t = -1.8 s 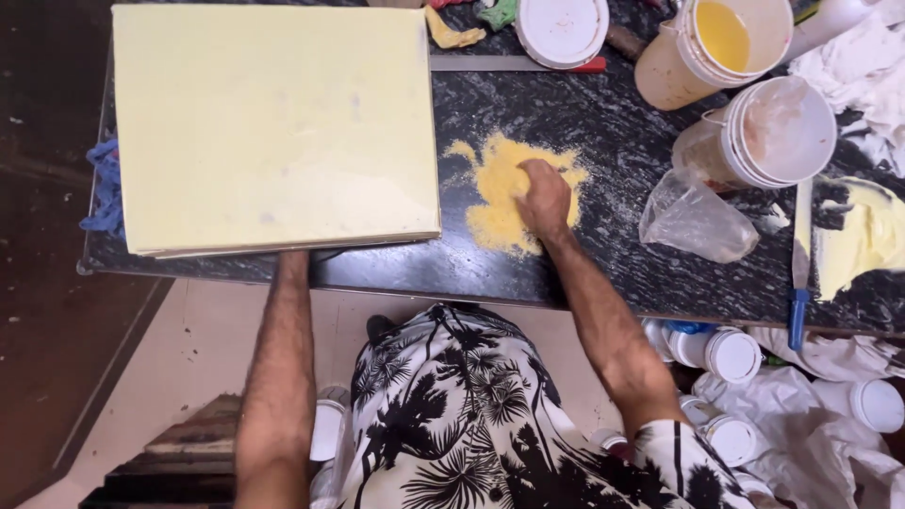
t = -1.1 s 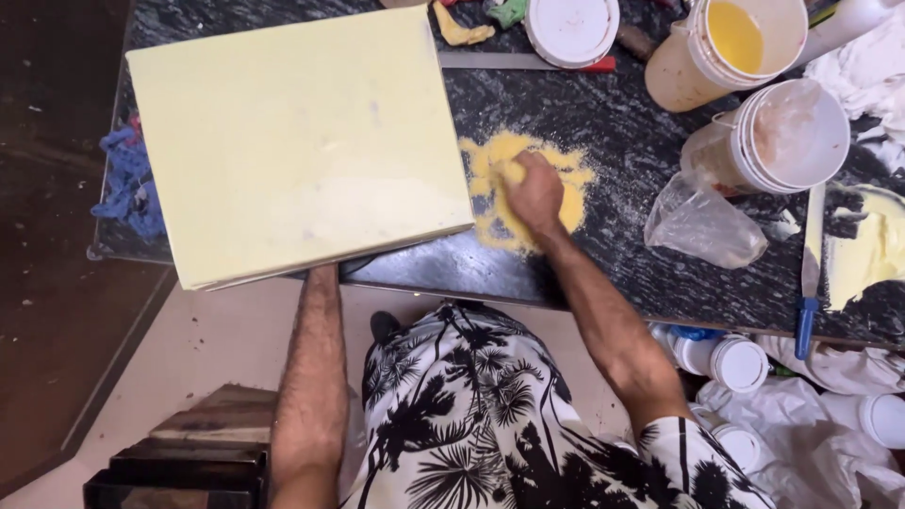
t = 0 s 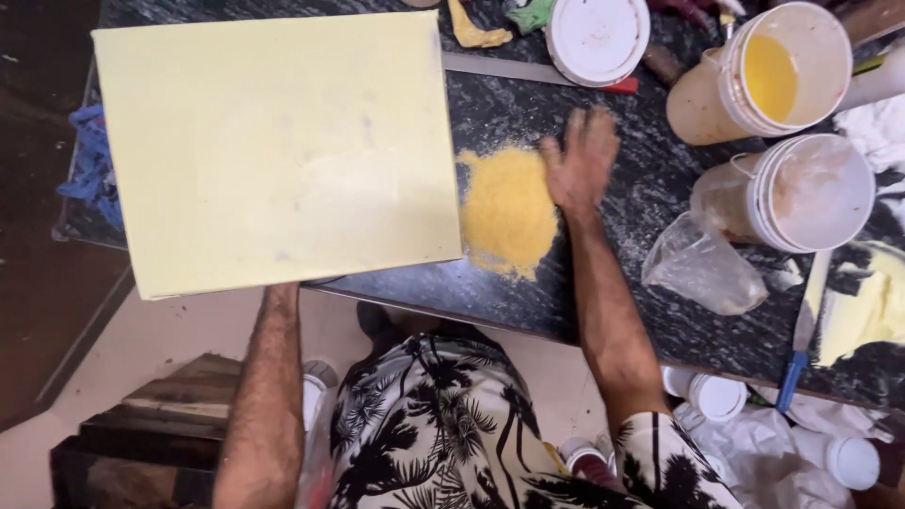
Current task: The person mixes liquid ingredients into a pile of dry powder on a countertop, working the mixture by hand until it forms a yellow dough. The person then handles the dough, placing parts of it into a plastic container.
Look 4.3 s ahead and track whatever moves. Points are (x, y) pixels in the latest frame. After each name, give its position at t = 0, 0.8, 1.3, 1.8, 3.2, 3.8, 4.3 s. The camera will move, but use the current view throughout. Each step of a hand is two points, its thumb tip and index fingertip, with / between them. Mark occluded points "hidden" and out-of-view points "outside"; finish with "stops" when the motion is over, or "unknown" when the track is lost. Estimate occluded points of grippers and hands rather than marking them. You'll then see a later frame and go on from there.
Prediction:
pile of yellow crumb powder: (509, 208) (524, 214) (500, 195) (510, 188) (505, 174) (521, 176) (522, 180)
right hand: (543, 144)/(579, 115) (482, 180)/(495, 179) (515, 196)/(537, 166) (501, 215)/(504, 186) (504, 212)/(503, 156) (485, 198)/(499, 158) (542, 190)/(553, 161)

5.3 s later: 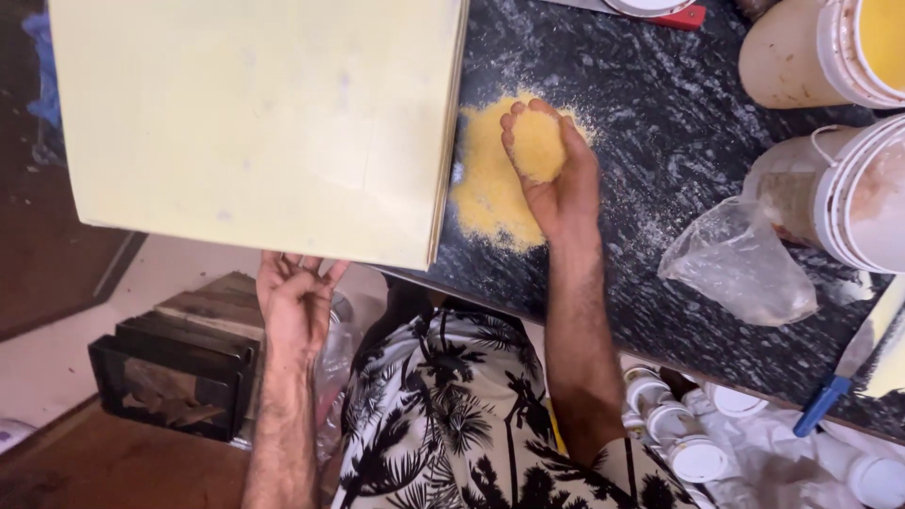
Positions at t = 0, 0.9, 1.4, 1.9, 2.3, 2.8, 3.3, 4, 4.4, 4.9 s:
large rectangular pale yellow frosted cake: (257, 106) (260, 119) (249, 115) (260, 87) (252, 88) (220, 82) (240, 69) (250, 70) (223, 61) (226, 55)
left hand: (316, 275)/(289, 214) (326, 273)/(296, 216) (331, 266)/(295, 213) (335, 260)/(301, 204) (311, 258)/(297, 215) (315, 242)/(282, 190) (315, 246)/(294, 204) (313, 243)/(298, 201) (335, 240)/(314, 186) (165, 257)/(203, 212)
right hand: (568, 119)/(534, 103) (459, 137)/(463, 86) (564, 120)/(564, 78) unknown

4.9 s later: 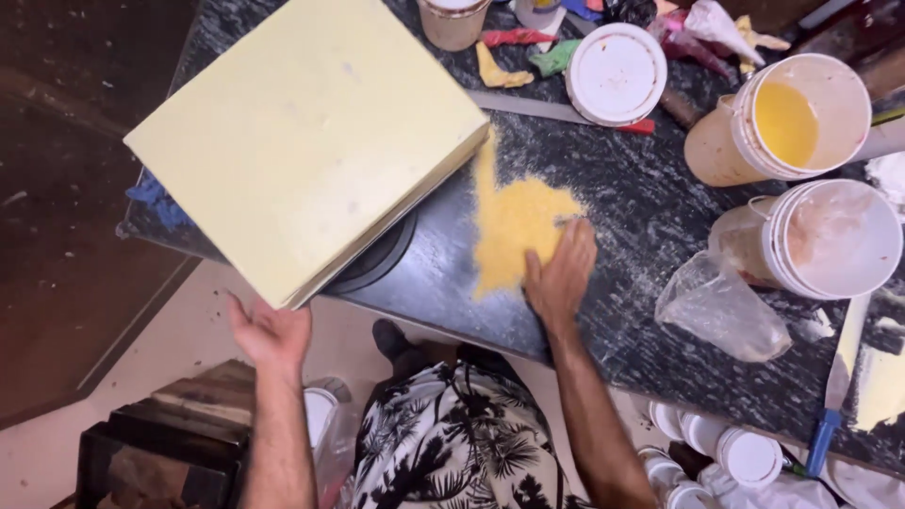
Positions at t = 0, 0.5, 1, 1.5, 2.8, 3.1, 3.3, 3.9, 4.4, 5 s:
large rectangular pale yellow frosted cake: (308, 141) (323, 134) (315, 162) (322, 163) (297, 159) (313, 166) (306, 154) (302, 164) (286, 175) (313, 155)
pile of yellow crumb powder: (520, 226) (540, 227) (523, 210) (536, 204) (513, 212) (524, 218) stops
left hand: (232, 293)/(265, 259) (170, 226)/(231, 209) (243, 287)/(273, 260) (267, 288)/(298, 261) (259, 289)/(290, 264) (258, 288)/(292, 262) (256, 284)/(294, 254) (246, 297)/(280, 261) (243, 300)/(278, 265) (229, 292)/(279, 260)
right hand: (531, 249)/(573, 220) (574, 202)/(565, 201) (516, 155)/(497, 141) (468, 83)/(451, 70) (457, 100)/(446, 92) (435, 73)/(410, 74) (423, 168)/(393, 165) (422, 86)/(397, 81) (469, 240)/(448, 256) (424, 154)/(465, 110)

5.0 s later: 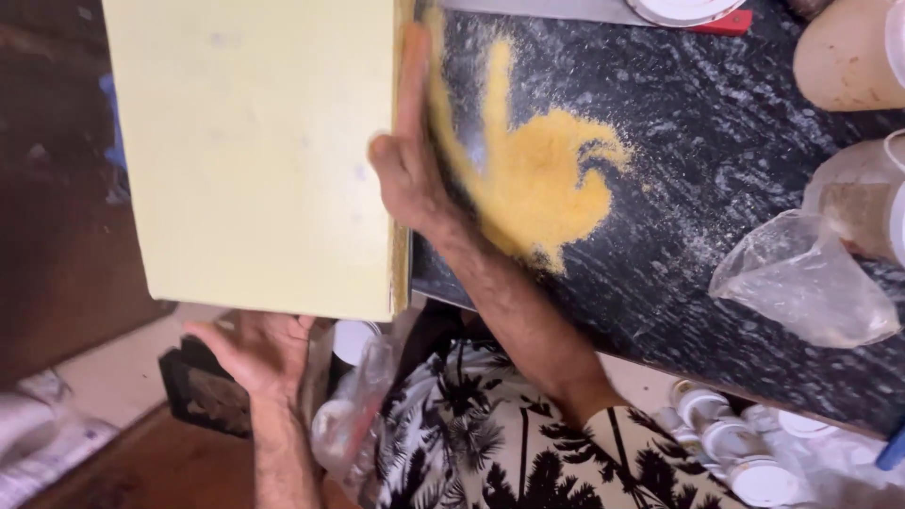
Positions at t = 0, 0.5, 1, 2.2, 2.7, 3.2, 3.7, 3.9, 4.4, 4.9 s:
large rectangular pale yellow frosted cake: (262, 134) (273, 134) (255, 133) (260, 140) (246, 150) (239, 141) (250, 130) (255, 120) (254, 135) (265, 120)
pile of yellow crumb powder: (544, 181) (544, 181) (544, 181) (532, 156) (528, 191) (512, 173) stops
left hand: (184, 332)/(254, 262) (178, 332)/(251, 271) (288, 336)/(347, 283) (276, 342)/(328, 267) (287, 327)/(341, 254) (294, 308)/(335, 239) (290, 291)/(337, 229) (287, 295)/(335, 232) (290, 292)/(334, 234) (285, 296)/(335, 245)
right hand: (381, 138)/(439, 54) (444, 10)/(405, 7) (522, 253)/(524, 251) (519, 56)/(504, 19) (449, 264)/(457, 186) (564, 131)/(568, 83) (430, 85)/(399, 75) (438, 31)/(403, 22) (433, 265)/(431, 266) (481, 139)/(519, 75)

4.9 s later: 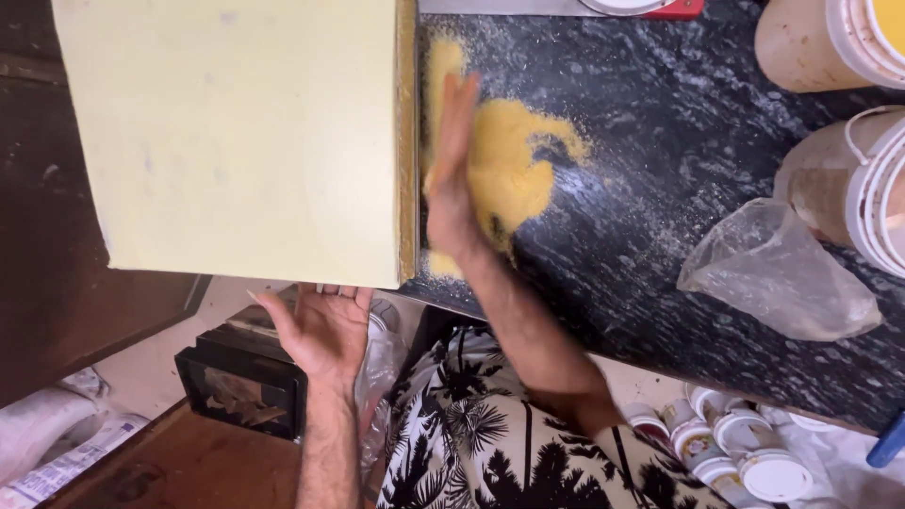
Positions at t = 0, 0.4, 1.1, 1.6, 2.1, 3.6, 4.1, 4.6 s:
large rectangular pale yellow frosted cake: (240, 124) (265, 112) (182, 136) (220, 119) (184, 135) (182, 166) (220, 155) (210, 150)
pile of yellow crumb powder: (502, 163) (502, 163) (502, 163) (457, 177) (458, 172) (425, 159) (469, 151) (457, 158)
left hand: (257, 297)/(316, 245) (254, 286)/(322, 237) (285, 310)/(329, 263) (133, 316)/(201, 253) (150, 331)/(207, 267) (222, 327)/(254, 263) (191, 346)/(252, 275) (201, 338)/(259, 271)
right hand: (438, 138)/(484, 69) (481, 12)/outside (542, 236)/(591, 205) (476, 174)/(484, 146) (499, 122)/(474, 113) (421, 245)/(420, 174) (390, 29)/(395, 21) (354, 145)/(326, 135)

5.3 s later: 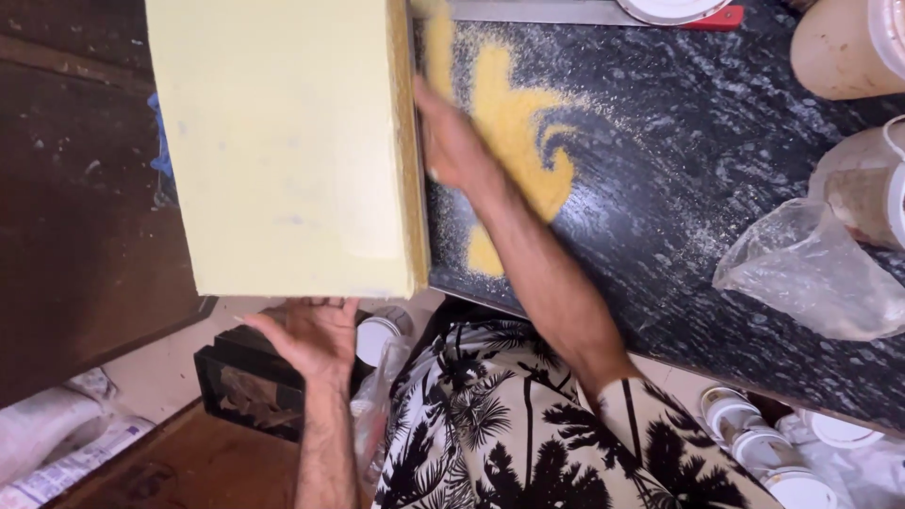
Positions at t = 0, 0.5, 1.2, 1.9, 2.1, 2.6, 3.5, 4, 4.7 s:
large rectangular pale yellow frosted cake: (286, 134) (271, 131) (285, 137) (300, 133) (285, 130) (271, 153) (311, 147) (294, 93) (290, 111)
blue cloth rag: (160, 141) (160, 141) (160, 141) (160, 141) (160, 141) (160, 141) (160, 141) (160, 141) (136, 84)
left hand: (249, 317)/(299, 257) (272, 319)/(310, 253) (241, 321)/(295, 262) (224, 324)/(295, 265) (256, 310)/(306, 256) (390, 303)/(365, 251) (343, 279)/(328, 267) (285, 166)/(263, 145) (178, 118)/(144, 102)
right hand: (417, 82)/(398, 73) (485, 195)/(476, 193) (374, 110)/(416, 34) (429, 100)/(401, 98) (438, 222)/(415, 221) (526, 147)/(543, 102) (450, 217)/(438, 207) (396, 196)/(380, 182) (546, 255)/(559, 248)

